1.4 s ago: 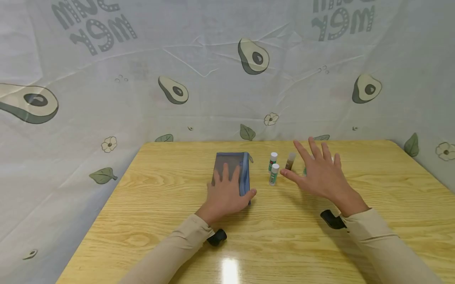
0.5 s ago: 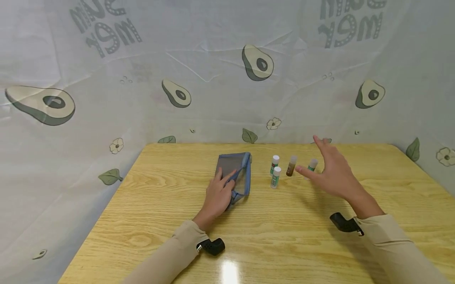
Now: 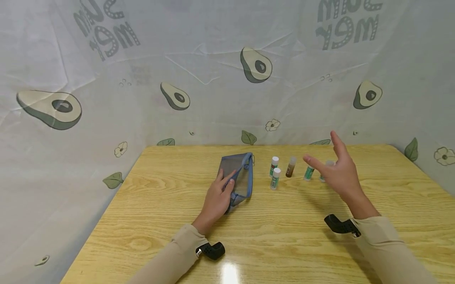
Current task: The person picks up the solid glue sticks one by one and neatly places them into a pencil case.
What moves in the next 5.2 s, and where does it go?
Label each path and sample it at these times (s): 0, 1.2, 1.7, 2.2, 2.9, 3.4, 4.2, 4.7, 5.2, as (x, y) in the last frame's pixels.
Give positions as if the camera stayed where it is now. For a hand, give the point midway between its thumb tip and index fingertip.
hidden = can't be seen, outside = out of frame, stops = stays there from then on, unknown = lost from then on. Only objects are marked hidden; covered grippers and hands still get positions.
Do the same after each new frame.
green and white glue stick: (326, 170) (325, 169) (327, 167) (331, 160) (328, 142) (314, 129) (301, 132) (296, 134) (288, 136)
right hand: (324, 142) (327, 168) (328, 168) (331, 161) (330, 143) (317, 128) (304, 130) (300, 132) (291, 133)

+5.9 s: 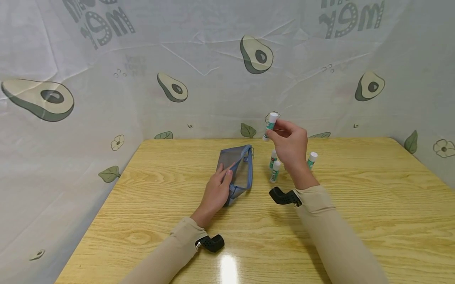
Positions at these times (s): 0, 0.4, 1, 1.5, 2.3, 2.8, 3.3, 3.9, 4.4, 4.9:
green and white glue stick: (270, 126) (262, 127) (256, 129) (252, 137) (247, 154) (245, 159) (245, 163) (240, 167) (228, 163) (228, 163)
right hand: (274, 125) (266, 126) (260, 128) (255, 137) (251, 153) (250, 158) (250, 159) (250, 159) (249, 145) (252, 131)

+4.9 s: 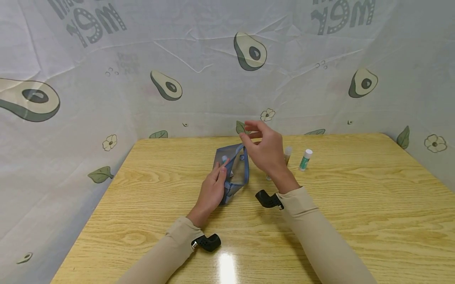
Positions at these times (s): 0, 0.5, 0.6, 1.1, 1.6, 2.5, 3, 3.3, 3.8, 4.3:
right hand: (246, 129) (245, 128) (245, 128) (248, 128) (267, 133) (282, 142) (278, 155) (276, 163) (274, 170) (274, 170)

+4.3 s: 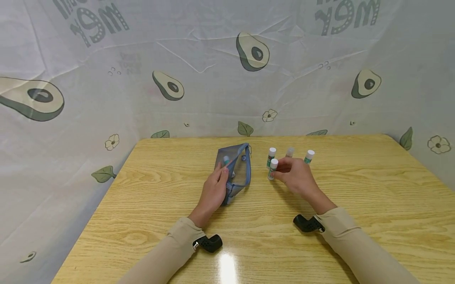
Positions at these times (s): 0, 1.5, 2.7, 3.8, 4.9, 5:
green and white glue stick: (272, 170) (280, 152) (274, 154) (255, 156) (250, 163) (249, 163)
right hand: (276, 171) (282, 152) (278, 153) (259, 154) (255, 160) (254, 160)

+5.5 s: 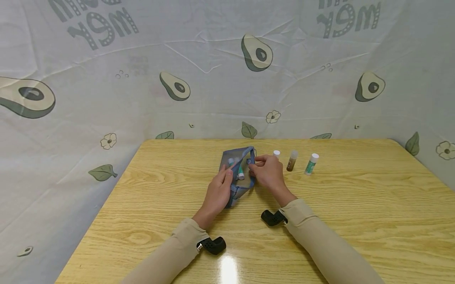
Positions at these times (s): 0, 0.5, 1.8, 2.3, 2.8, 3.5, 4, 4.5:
right hand: (256, 161) (256, 159) (308, 137) (326, 130) (330, 130) (317, 148) (313, 159) (311, 162)

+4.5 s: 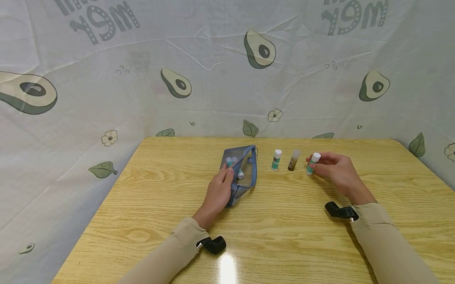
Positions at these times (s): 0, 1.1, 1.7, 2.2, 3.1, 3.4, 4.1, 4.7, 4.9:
green and white glue stick: (313, 163) (318, 149) (318, 144) (319, 141) (316, 138) (315, 137) (313, 137) (310, 133) (306, 132)
right hand: (313, 162) (321, 145) (324, 139) (323, 136) (320, 134) (319, 133) (317, 132) (315, 128) (311, 127)

